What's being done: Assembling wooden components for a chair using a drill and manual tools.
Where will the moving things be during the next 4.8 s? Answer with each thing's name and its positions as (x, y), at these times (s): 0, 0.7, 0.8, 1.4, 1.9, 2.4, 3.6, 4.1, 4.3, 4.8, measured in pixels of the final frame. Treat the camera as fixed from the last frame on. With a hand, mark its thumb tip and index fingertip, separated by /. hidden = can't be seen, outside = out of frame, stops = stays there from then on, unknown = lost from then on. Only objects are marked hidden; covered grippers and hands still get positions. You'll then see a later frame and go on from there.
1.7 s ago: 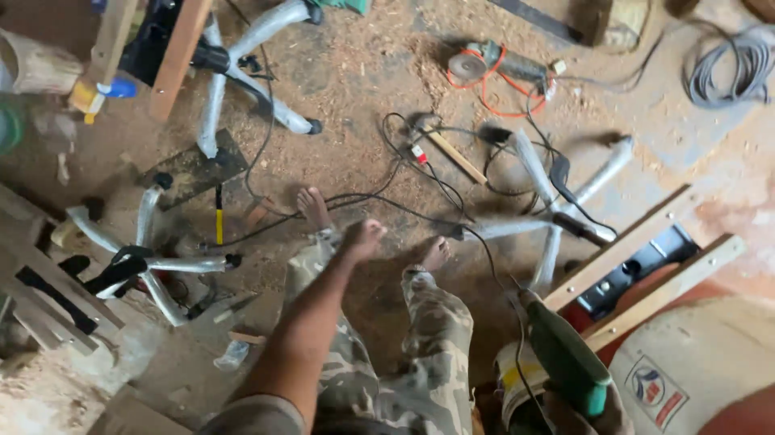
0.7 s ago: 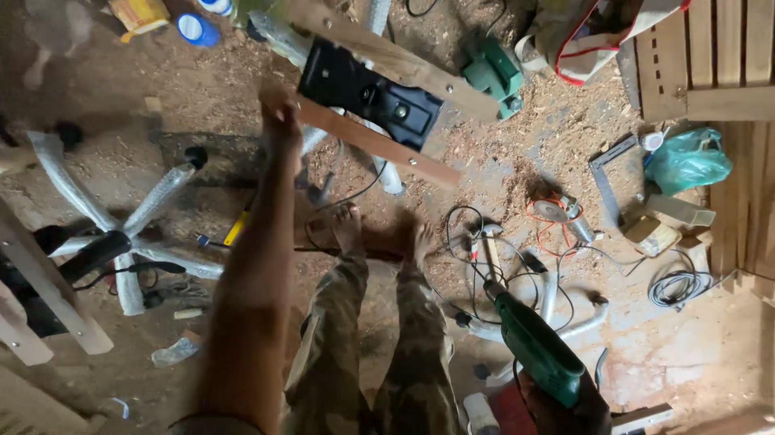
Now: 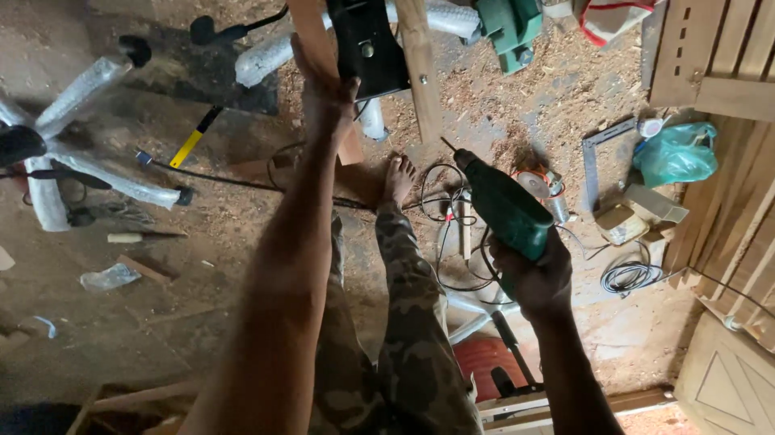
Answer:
green electric drill: (505, 208) (498, 196) (498, 194) (486, 181) (484, 177) (480, 180) (482, 172) (482, 168) (481, 168) (477, 164)
swivel chair base with one reddish and one pale slat: (367, 42) (365, 45) (366, 43) (366, 43) (369, 37) (369, 32) (376, 32) (379, 31) (378, 26) (373, 27)
left hand: (353, 81)/(292, 41) (358, 78)/(294, 38) (358, 78)/(292, 40) (359, 80)/(295, 39) (364, 79)/(299, 41) (365, 83)/(301, 40) (371, 88)/(329, 66) (373, 85)/(358, 92) (374, 86)/(358, 95) (368, 80)/(325, 64)
right hand: (501, 251)/(507, 223) (487, 233)/(497, 211) (486, 230)/(497, 203) (486, 217)/(504, 182) (484, 212)/(502, 177) (480, 216)/(499, 183) (481, 202)/(500, 168) (485, 205)/(504, 167) (484, 203)/(502, 168) (485, 199)/(500, 161)

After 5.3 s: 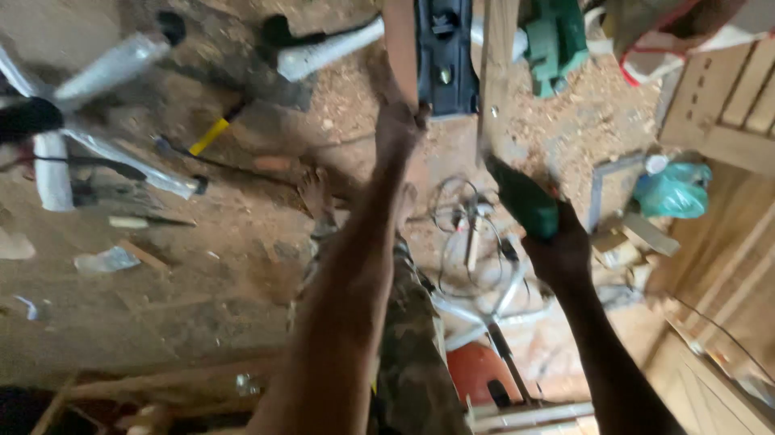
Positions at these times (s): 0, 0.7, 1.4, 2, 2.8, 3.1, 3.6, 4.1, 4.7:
green electric drill: (526, 199) (471, 259) (450, 244) (443, 242) (445, 237) stops
left hand: (427, 110)/(408, 111) (420, 108)/(391, 68) (420, 111)/(409, 99) stops
right hand: (529, 244)/(544, 215) (471, 300)/(501, 257) (447, 279)/(474, 241) (442, 279)/(469, 237) (448, 276)/(469, 236) (446, 272)/(466, 234) (439, 272)/(458, 234) (445, 269)/(461, 231) (444, 269)/(464, 230)

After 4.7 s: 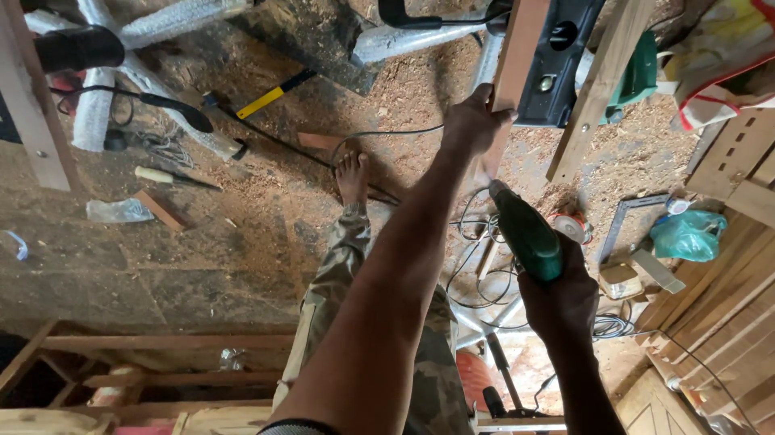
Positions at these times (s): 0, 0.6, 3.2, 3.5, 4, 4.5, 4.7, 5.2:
green electric drill: (528, 233) (528, 231) (630, 317) (601, 291) (596, 246) (602, 236) (600, 229) (606, 222)
swivel chair base with one reddish and one pale slat: (558, 51) (561, 49) (575, 43) (561, 49) (546, 64) (548, 68) (543, 66) (553, 60)
left hand: (517, 113)/(496, 94) (519, 117)/(498, 97) outside (471, 111)/(462, 73) (479, 130)/(458, 79) (480, 130)/(463, 81) (480, 128)/(465, 82) (485, 129)/(470, 87)
right hand: (525, 270)/(553, 234) (528, 268)/(555, 234) (598, 362)/(619, 331) (580, 337)/(592, 312) (576, 282)/(594, 260) (588, 269)/(606, 250) (592, 266)/(612, 248) (598, 259)/(617, 237)

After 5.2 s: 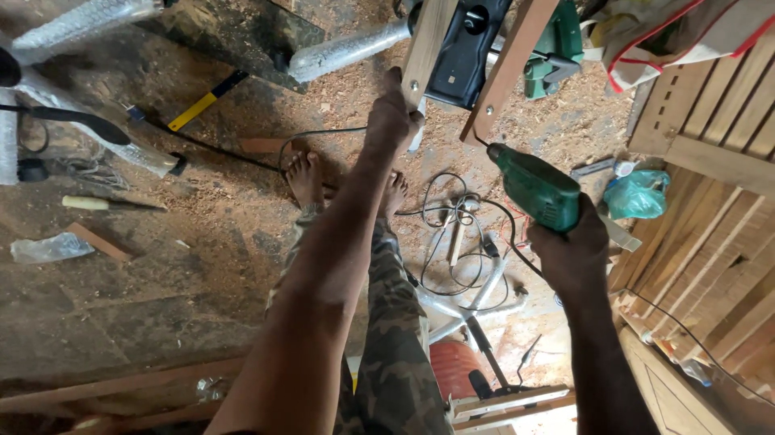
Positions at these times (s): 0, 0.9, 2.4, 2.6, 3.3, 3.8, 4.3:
right hand: (534, 225)/(549, 201) (529, 224)/(548, 195) (528, 219)/(551, 188) (527, 220)/(553, 187) (529, 220)/(556, 186) stops

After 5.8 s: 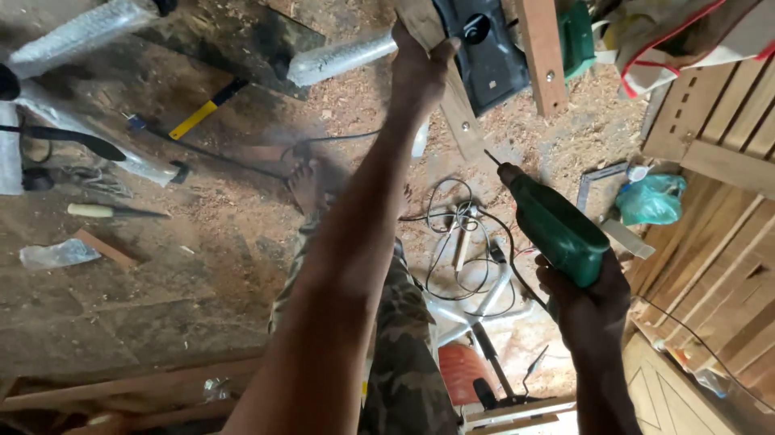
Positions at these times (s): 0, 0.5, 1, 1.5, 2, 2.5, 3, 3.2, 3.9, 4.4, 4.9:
green electric drill: (557, 227) (544, 222) (538, 224) (536, 218) (530, 217) (521, 215) (514, 213) (517, 210) stops
left hand: (454, 41)/(406, 17) (453, 43)/(416, 28) (453, 45)/(415, 31) (454, 49)/(412, 28) (456, 43)/(417, 24) stops
right hand: (546, 273)/(564, 242) (534, 265)/(554, 234) (531, 264)/(551, 233) (537, 260)/(560, 224) (535, 257)/(553, 218) (528, 254)/(545, 208) (524, 250)/(541, 204) (528, 248)/(543, 203) (524, 246)/(539, 200) stops

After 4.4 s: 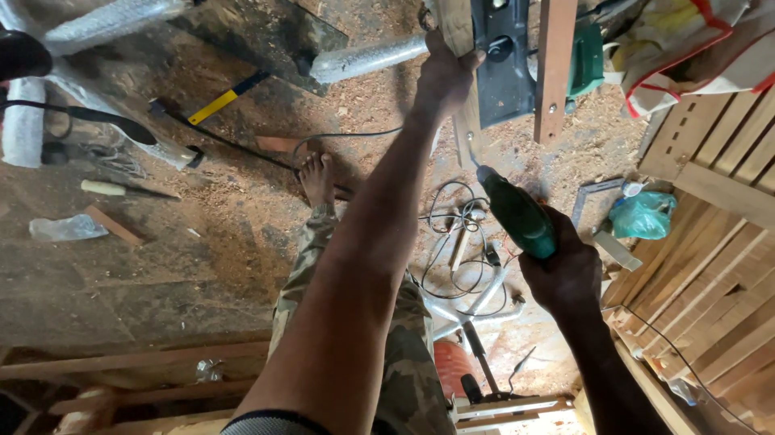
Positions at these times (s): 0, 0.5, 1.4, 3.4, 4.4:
green electric drill: (518, 213) (521, 213) (518, 213) hidden (74, 291)
swivel chair base with one reddish and one pale slat: (500, 51) (505, 50) (504, 52) (478, 58) (478, 58)
swivel chair base with two pale slats: (19, 57) (19, 57) (19, 57) outside outside
left hand: (481, 52)/(443, 35) (482, 52)/(446, 37) (481, 53)/(446, 42) outside (20, 150)/outside

